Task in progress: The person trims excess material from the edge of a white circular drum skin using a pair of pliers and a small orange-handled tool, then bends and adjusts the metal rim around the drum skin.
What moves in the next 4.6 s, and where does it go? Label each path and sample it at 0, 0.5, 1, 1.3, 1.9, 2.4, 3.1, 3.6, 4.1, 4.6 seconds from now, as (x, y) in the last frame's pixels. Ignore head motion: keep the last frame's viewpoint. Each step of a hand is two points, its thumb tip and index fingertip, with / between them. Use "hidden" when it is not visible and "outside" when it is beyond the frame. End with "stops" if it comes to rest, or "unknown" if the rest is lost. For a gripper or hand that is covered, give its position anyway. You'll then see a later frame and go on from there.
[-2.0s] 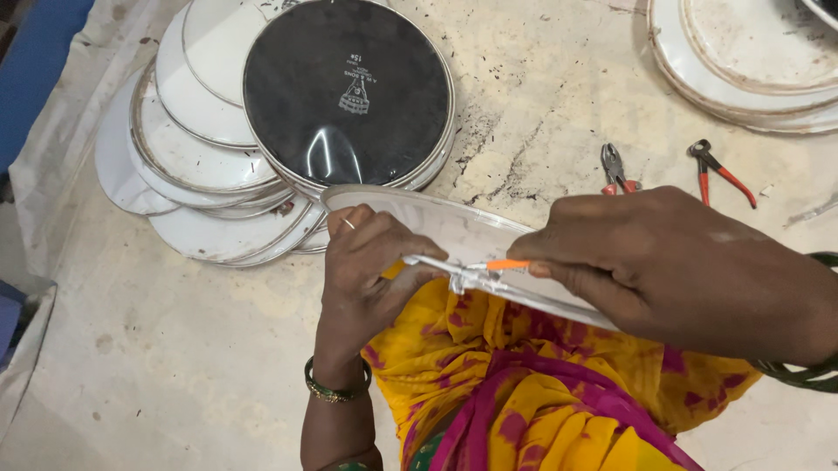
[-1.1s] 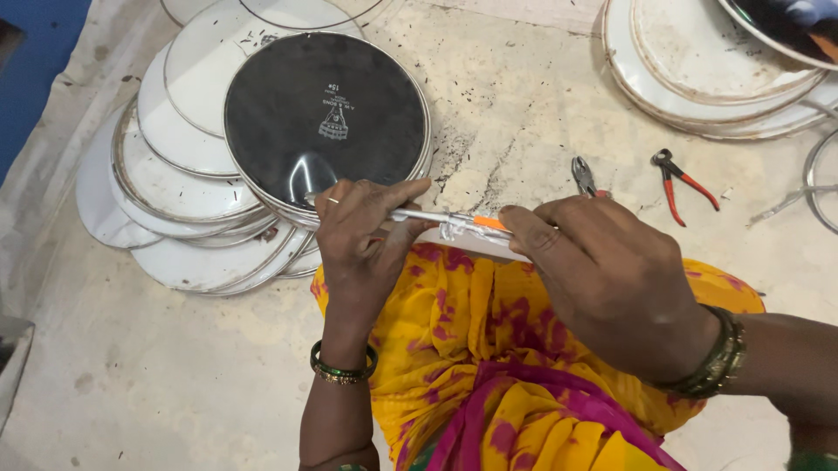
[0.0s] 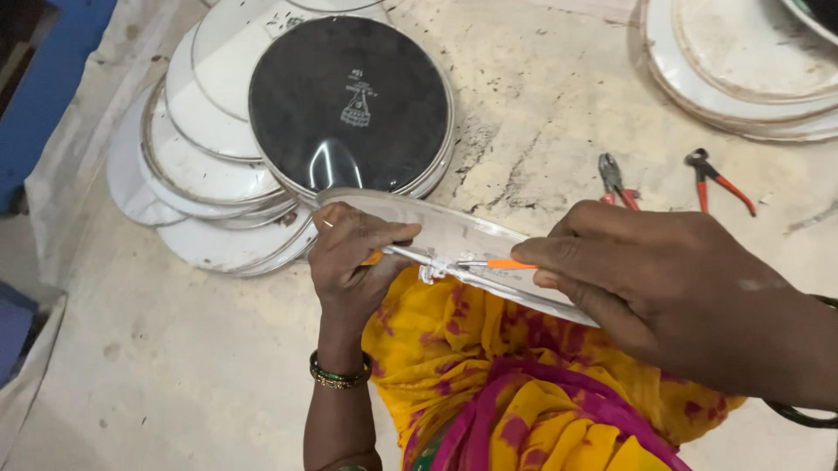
white circular drum skin: (478, 249) (463, 245) (463, 249) (464, 251) (493, 258) (490, 251) (492, 255) (495, 256) (507, 265) (496, 269)
small orange and green screwdriver: (513, 264) (490, 271) (495, 273) (493, 275) (509, 238) (529, 255) (530, 264) (528, 266) (544, 256) (557, 236)
left hand: (425, 256)/(409, 228) (427, 270)/(412, 239) (429, 274)/(414, 244) (434, 274)/(419, 244) (459, 251)/(447, 202) (452, 262)/(440, 211) (452, 274)/(440, 224) stops
right hand: (569, 290)/(523, 252) (536, 290)/(497, 265) (536, 287)/(507, 267) (530, 291)/(496, 271) (562, 262)/(523, 231) (575, 293)/(541, 244) (560, 287)/(525, 251) (554, 287)/(526, 262) (552, 259)/(529, 256) (572, 219)/(562, 236)

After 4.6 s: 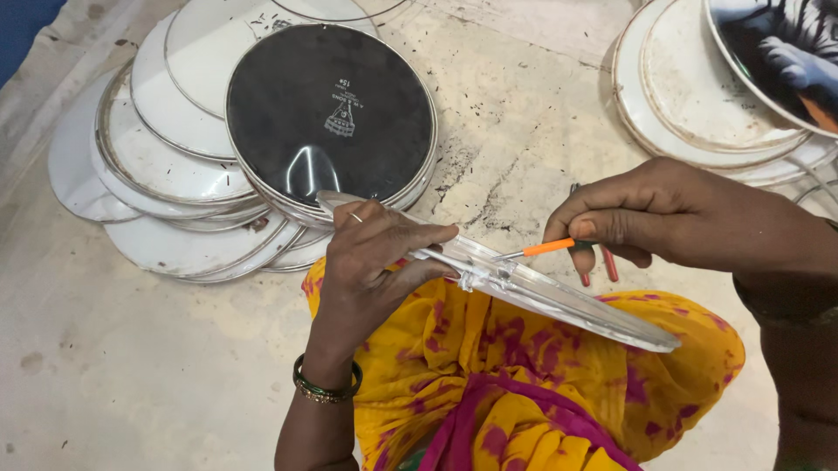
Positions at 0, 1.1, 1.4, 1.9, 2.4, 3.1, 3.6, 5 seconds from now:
white circular drum skin: (500, 272) (508, 269) (501, 264) (495, 246) (504, 215) (503, 218) (507, 205) (514, 199)
small orange and green screwdriver: (555, 245) (538, 256) (529, 255) (521, 240) (514, 224) (531, 211) (520, 184) (509, 152)
left hand: (457, 278)/(450, 228) (456, 280)/(451, 227) (455, 261)/(451, 215) (459, 234)/(454, 188) (458, 197)/(439, 160) (468, 205)/(449, 170) (463, 187)/(447, 151) (459, 184)/(445, 152)
right hand: (573, 229)/(559, 246) (551, 262)/(524, 251) (543, 268)/(525, 251) (547, 274)/(540, 235) (523, 250)/(522, 205) (580, 244)/(547, 206) (566, 211)/(533, 184) (564, 165)/(532, 147)

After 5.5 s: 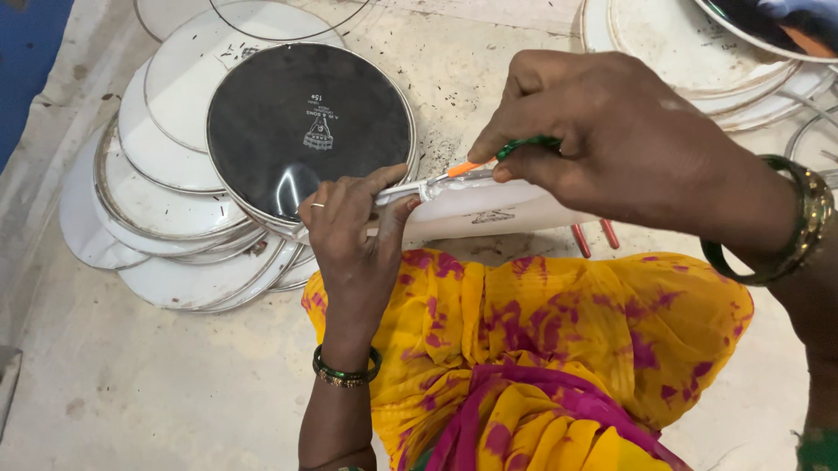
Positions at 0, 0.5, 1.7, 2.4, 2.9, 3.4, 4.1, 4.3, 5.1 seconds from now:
white circular drum skin: (484, 209) (493, 229) (477, 239) (471, 221) (472, 230) (481, 231) (507, 232) (504, 215) (480, 174)
small orange and green screwdriver: (469, 166) (486, 187) (474, 195) (473, 184) (480, 198) (500, 208) (546, 208) (543, 176) (487, 142)
left hand: (419, 199)/(401, 171) (413, 220)/(407, 191) (411, 218)/(407, 191) (417, 207)/(411, 181) (418, 210)/(413, 184) (422, 207)/(421, 179) (456, 205)/(449, 168) (462, 185)/(447, 148) (452, 147)/(399, 92)
right hand: (508, 171)/(481, 153) (504, 206)/(477, 189) (509, 219)/(485, 193) (528, 219)/(490, 185) (536, 225)/(496, 195) (531, 223)/(516, 197) (566, 230)/(553, 190) (550, 206)/(550, 171) (491, 164)/(495, 141)

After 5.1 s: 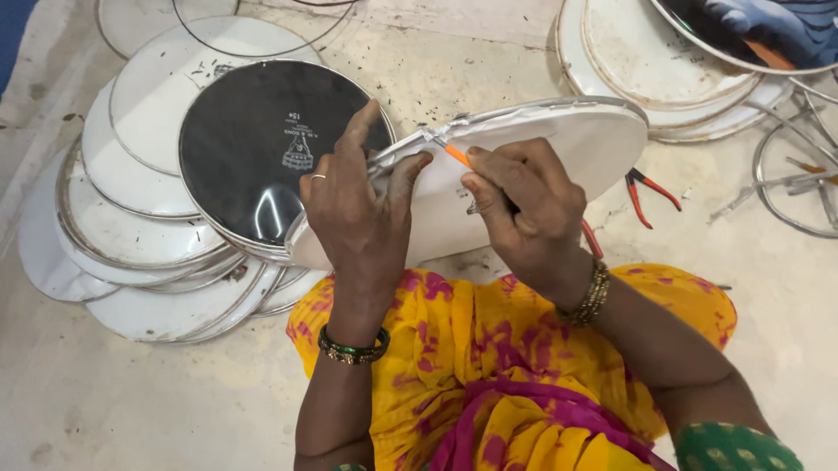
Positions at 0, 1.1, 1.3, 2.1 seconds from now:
white circular drum skin: (458, 183) (419, 134) (398, 96) (465, 127)
small orange and green screwdriver: (461, 157) (655, 166) (698, 208) (657, 245)
left hand: (430, 157)/(374, 106) (305, 127)/(295, 134) (326, 124)/(321, 130) (420, 125)/(398, 100)
right hand: (468, 173)/(471, 150) (655, 183)/(646, 172) (687, 210)/(704, 196) (480, 224)/(491, 181)

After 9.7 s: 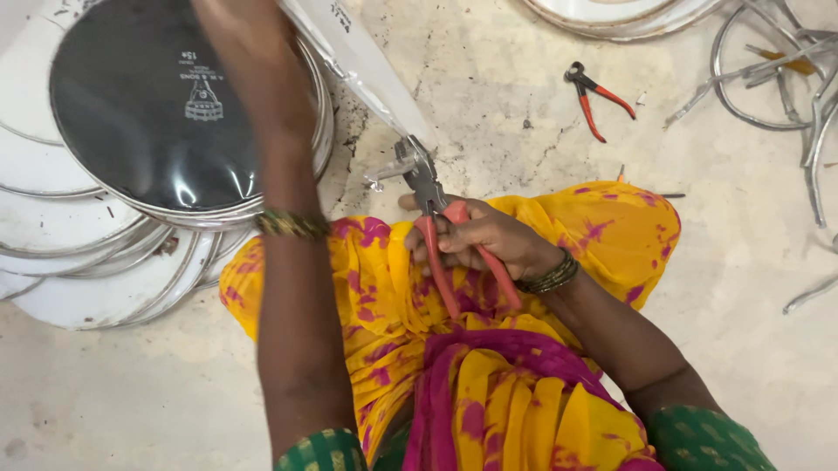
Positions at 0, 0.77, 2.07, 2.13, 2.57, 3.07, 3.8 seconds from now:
white circular drum skin: (343, 46) (325, 35) hidden hidden (313, 36) (318, 47) (290, 36)
red-handled combination pliers: (443, 220) (453, 284) (422, 268) (422, 285) (406, 260) (418, 225) (423, 305)
metal rim strip: (390, 167) (405, 248) (320, 296) (333, 298) (291, 282) (263, 282) (352, 296)
right hand: (443, 241)/(406, 206) (444, 318)/(427, 297) (407, 291)/(399, 286) (407, 305)/(399, 300) (392, 297)/(371, 278) (400, 236)/(382, 227) (408, 333)/(404, 328)

